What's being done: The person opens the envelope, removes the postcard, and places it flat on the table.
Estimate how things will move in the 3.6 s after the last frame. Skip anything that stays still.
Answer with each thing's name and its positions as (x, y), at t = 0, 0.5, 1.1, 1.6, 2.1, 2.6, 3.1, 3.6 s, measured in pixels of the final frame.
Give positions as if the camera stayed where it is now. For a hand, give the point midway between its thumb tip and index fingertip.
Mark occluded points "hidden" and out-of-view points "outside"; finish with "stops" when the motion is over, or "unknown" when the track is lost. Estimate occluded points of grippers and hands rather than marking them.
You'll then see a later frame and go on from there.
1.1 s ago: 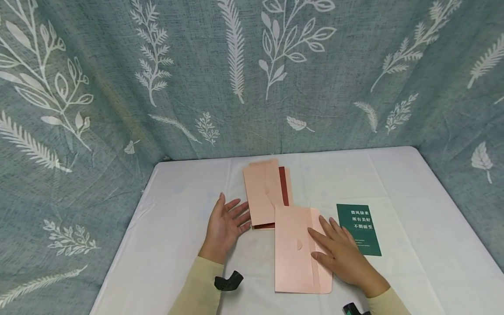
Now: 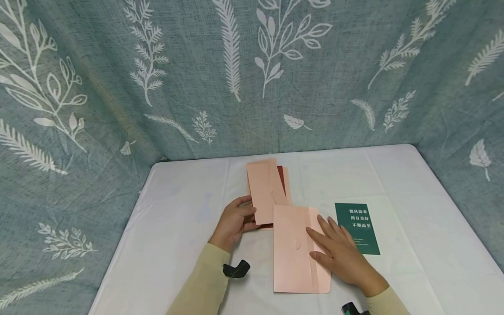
pink envelope with pointed flap: (265, 192) (263, 192) (248, 187) (246, 184) (258, 192) (266, 200) (277, 211) (286, 229)
left hand: (245, 201) (242, 201) (228, 196) (226, 196) (237, 204) (244, 212) (251, 222) (259, 237)

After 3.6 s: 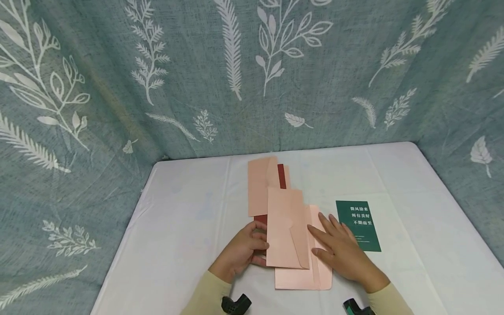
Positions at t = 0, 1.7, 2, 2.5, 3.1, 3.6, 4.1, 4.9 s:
pink envelope with pointed flap: (287, 227) (292, 240) stops
left hand: (260, 234) (262, 236) (266, 227) (279, 238) (279, 244) stops

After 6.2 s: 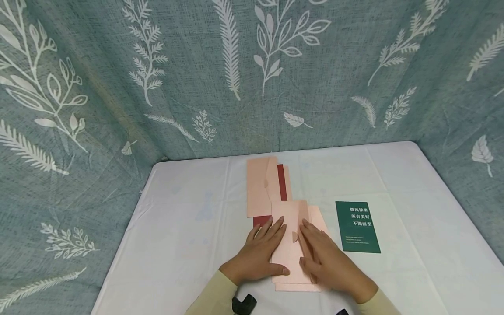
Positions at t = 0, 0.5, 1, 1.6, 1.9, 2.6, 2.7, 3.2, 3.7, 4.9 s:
right hand: (290, 237) (295, 229) (299, 227) (301, 226) (303, 225) (308, 228) stops

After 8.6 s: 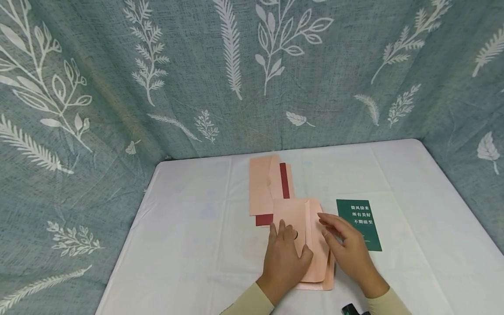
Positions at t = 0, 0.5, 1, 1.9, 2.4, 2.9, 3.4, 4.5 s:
glossy green postcard: hidden hidden hidden hidden hidden hidden (309, 223) (312, 233)
right hand: (309, 221) (299, 231) (292, 241) (292, 246) (293, 246) (295, 246) (295, 248) (305, 248)

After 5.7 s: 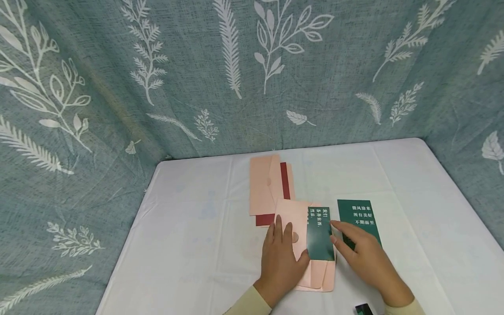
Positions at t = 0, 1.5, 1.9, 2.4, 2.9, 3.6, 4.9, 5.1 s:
glossy green postcard: (317, 234) (317, 233) (317, 233) (318, 233) (319, 233) (323, 233) (327, 228) (327, 229)
right hand: (318, 226) (319, 214) (315, 214) (316, 217) (317, 216) (322, 216) (327, 213) (329, 213)

